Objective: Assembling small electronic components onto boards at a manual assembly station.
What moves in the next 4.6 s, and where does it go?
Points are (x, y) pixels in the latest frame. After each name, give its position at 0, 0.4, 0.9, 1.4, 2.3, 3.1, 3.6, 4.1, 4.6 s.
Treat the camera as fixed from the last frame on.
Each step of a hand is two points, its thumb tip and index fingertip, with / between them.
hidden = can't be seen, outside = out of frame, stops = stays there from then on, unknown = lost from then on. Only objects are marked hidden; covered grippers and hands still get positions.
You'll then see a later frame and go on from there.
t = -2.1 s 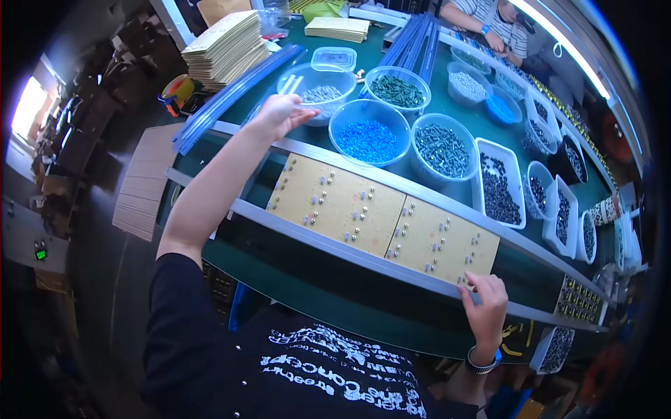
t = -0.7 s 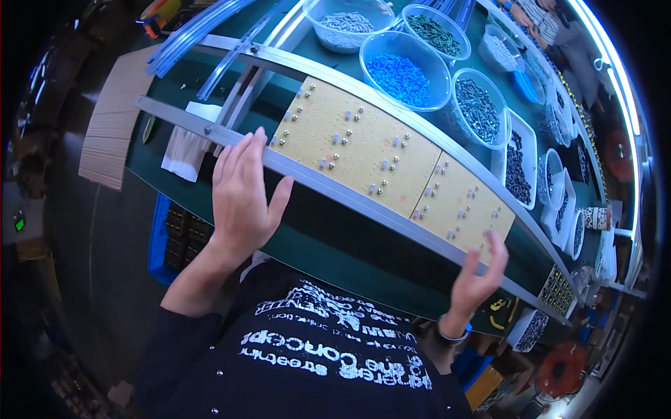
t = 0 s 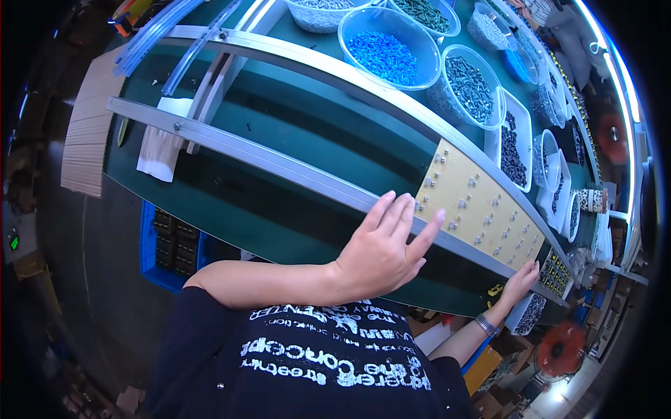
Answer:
tan circuit board: (459, 194) (424, 173) (453, 194) (314, 118) stops
tan circuit board: (514, 236) (504, 227) (518, 237) (440, 186) stops
small black component: hidden hidden hidden hidden (426, 247) (422, 257) (464, 239) stops
left hand: (420, 259)/(437, 210) (372, 216)/(374, 163) (404, 234)/(425, 172) (415, 172)/(414, 171) (418, 251)/(426, 233) (408, 258)/(423, 249) (357, 228)/(366, 210) (231, 142)/(227, 118) (141, 57)/(146, 56)
right hand: (531, 261)/(537, 261) (527, 260)/(530, 255) (526, 257)/(532, 255) (537, 263)/(538, 260) (468, 237)/(493, 221) (433, 262)/(442, 254) (468, 243)/(473, 239) (504, 243)/(512, 224) (504, 244)/(504, 234)

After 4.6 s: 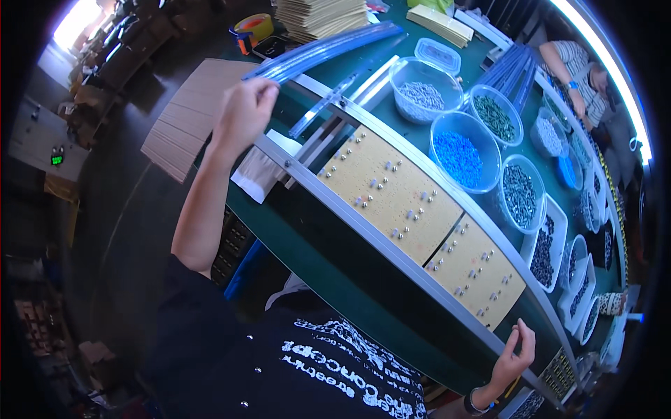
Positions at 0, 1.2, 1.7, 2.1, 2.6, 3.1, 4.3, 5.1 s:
long clear plastic component tube: hidden (374, 118) (283, 280) (349, 344) (375, 319) (358, 325) (380, 311) (389, 318)
small black component: hidden hidden hidden hidden hidden (453, 343) (513, 293) (513, 293)
small black component: hidden hidden hidden hidden hidden hidden (476, 319) (503, 307)
left hand: (270, 88)/(273, 87) (384, 218)/(388, 221) (447, 378)/(457, 367) (418, 374)/(427, 373) (432, 345)/(445, 337) (431, 346)/(443, 342) (455, 328)/(464, 321) (451, 334)/(461, 325)
right hand: (518, 331)/(521, 322) (477, 323)/(480, 316) (468, 369)/(465, 362) (435, 367)/(437, 365) (485, 361)/(493, 358) (454, 341)/(448, 337) (479, 322)/(476, 318) (501, 310)/(505, 309)

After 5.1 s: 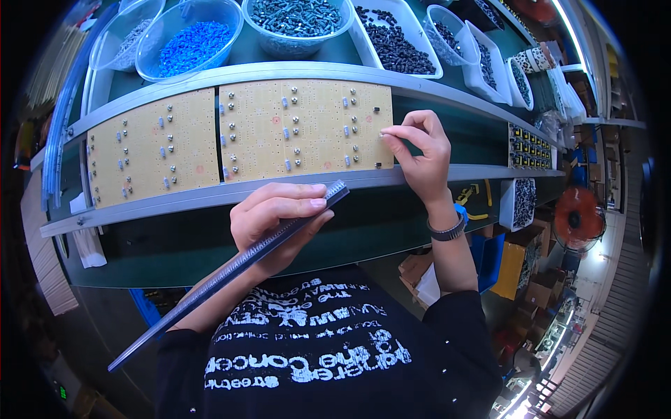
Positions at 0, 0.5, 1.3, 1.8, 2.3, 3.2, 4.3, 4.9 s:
long clear plastic component tube: (225, 272) (218, 273) (196, 289) (179, 275) (174, 270) (197, 283) (188, 304) (185, 278)
small black component: hidden hidden hidden (308, 167) (321, 107) (315, 108) stops
left hand: (329, 219)/(322, 204) (324, 215)/(317, 200) (317, 214)/(310, 199) (296, 206)/(285, 192) (284, 201)/(271, 185) (312, 214)/(302, 204) (305, 211)/(299, 195) (293, 208)/(281, 193)
right hand: (386, 136)/(390, 132) (382, 140)/(385, 136) (358, 169)/(354, 162) (325, 168)/(322, 161) (344, 106)/(340, 100) (332, 179)/(334, 171) (323, 190)/(315, 183) (347, 166)/(341, 154)

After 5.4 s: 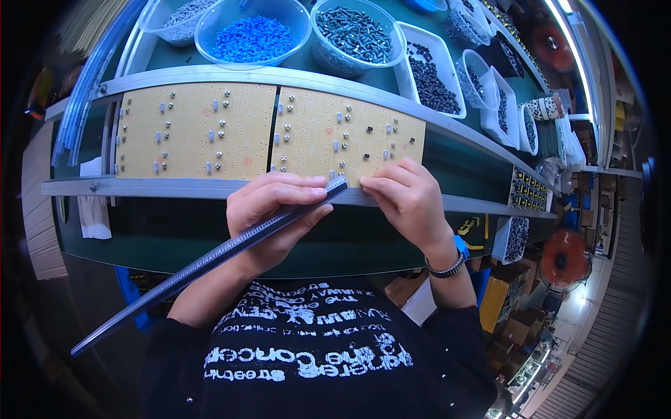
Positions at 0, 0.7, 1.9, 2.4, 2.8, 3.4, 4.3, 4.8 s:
long clear plastic component tube: (208, 263) (179, 266) (188, 298) (171, 264) (170, 264) (197, 317) (169, 253) (167, 254)
left hand: (328, 212)/(322, 194) (299, 201)/(289, 186) (304, 208)/(301, 193) (278, 190)/(265, 177) (279, 191)/(266, 176) (308, 217)/(304, 207) (259, 201)/(239, 182) (257, 195)/(237, 183)
right hand: (373, 187)/(369, 182) (333, 160)/(332, 151) (324, 176)/(318, 185) (336, 155)/(337, 146) (335, 158)/(332, 151) (327, 188)/(320, 188) (333, 186)/(330, 179) (309, 165)/(308, 157)

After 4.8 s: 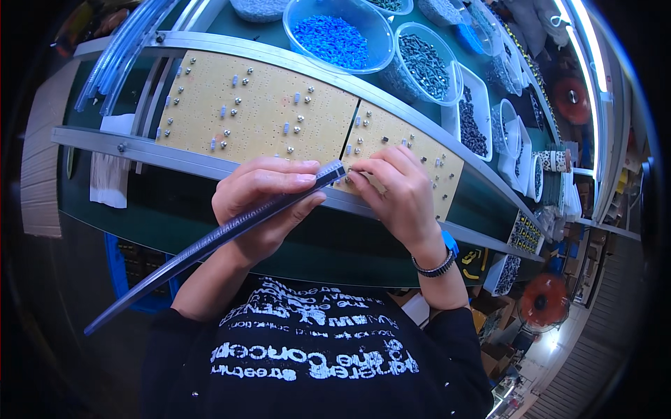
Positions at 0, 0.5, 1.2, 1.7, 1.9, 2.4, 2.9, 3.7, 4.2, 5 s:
tan circuit board: (259, 110) (259, 110) (275, 108) (336, 134) stops
tan circuit board: (407, 153) (407, 153) (421, 171) (457, 185) stops
long clear plastic component tube: (212, 241) (185, 262) (146, 295) (179, 290) (197, 301) (231, 257) (231, 251) (243, 263) (245, 268) (247, 275)
right hand: (359, 176)/(362, 169) (361, 172)/(362, 166) (170, 172)/(158, 130) (314, 183)/(304, 174) (343, 197)/(329, 195) (406, 158)/(409, 150) (410, 151)/(408, 143) (389, 207)/(389, 202) (398, 174)/(402, 167) (394, 227)/(386, 219)

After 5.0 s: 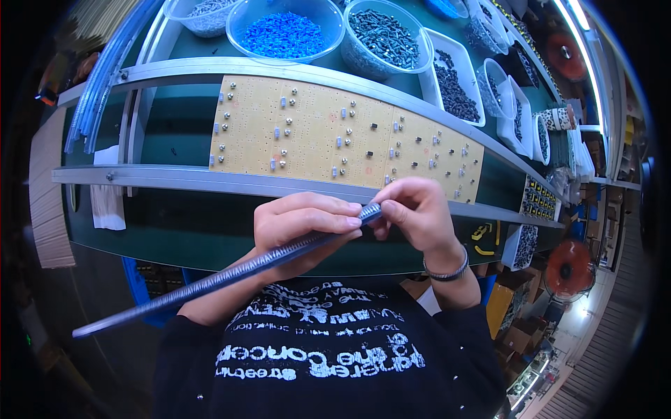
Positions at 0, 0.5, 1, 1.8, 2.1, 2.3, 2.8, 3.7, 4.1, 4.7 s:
long clear plastic component tube: (229, 277) (220, 263) (213, 272) (177, 262) (178, 261) (178, 268) (186, 273) (185, 279) (187, 276) (177, 262)
left hand: (355, 236)/(356, 226) (332, 213)/(326, 199) (331, 216)/(325, 203) (283, 189)/(271, 176) (285, 191)/(271, 179) (286, 190)/(274, 177) (310, 221)/(305, 211) (296, 199)/(288, 185) (311, 217)/(306, 204) (286, 196)/(273, 181)
right hand: (377, 211)/(368, 204) (378, 185)/(378, 178) (372, 187)/(371, 182) (347, 116)/(347, 107) (345, 118)/(343, 110) (336, 138)/(334, 132) (332, 193)/(331, 189) (338, 162)/(335, 157) (332, 191)/(332, 192) (335, 181)/(329, 172)

